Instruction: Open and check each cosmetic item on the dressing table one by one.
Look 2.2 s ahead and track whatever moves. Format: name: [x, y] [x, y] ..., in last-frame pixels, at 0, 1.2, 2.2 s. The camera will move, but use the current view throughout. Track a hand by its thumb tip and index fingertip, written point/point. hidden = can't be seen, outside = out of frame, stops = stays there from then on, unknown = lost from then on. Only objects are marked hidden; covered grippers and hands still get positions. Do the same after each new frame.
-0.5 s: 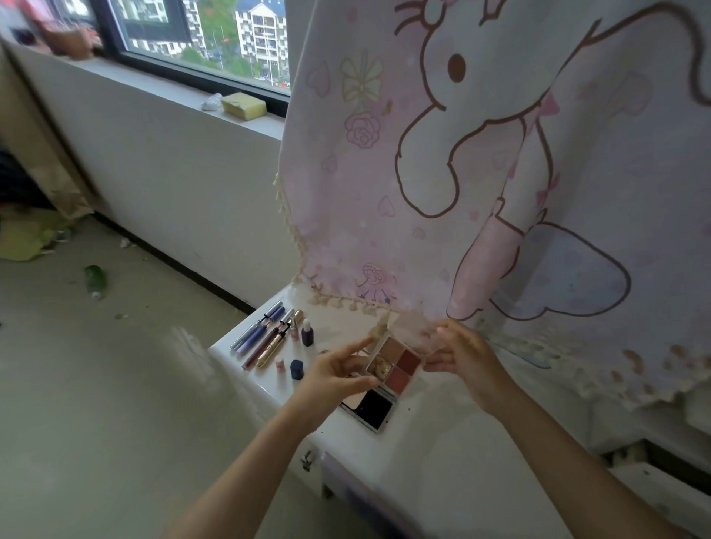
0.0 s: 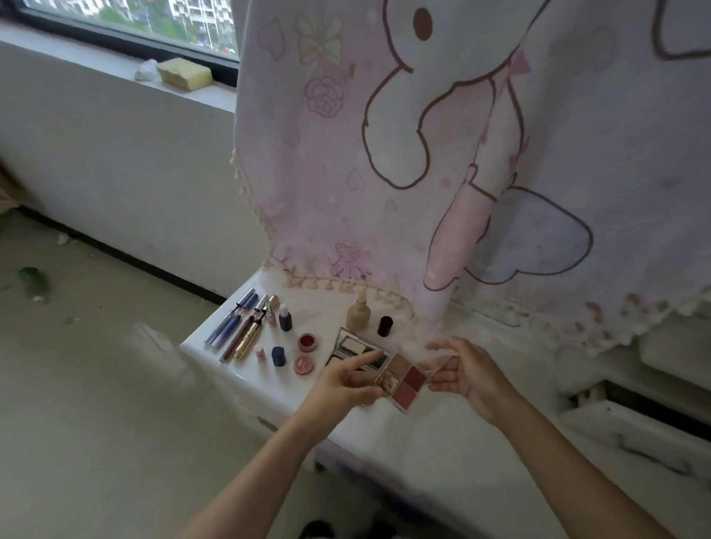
small eyeshadow palette with clear lid: [402, 380] [447, 423] [437, 418]
left hand: [380, 394]/[384, 352] [437, 432]/[427, 407] [437, 448]/[417, 443]
right hand: [440, 342]/[422, 349] [472, 385]/[464, 390] [456, 388]/[441, 387]

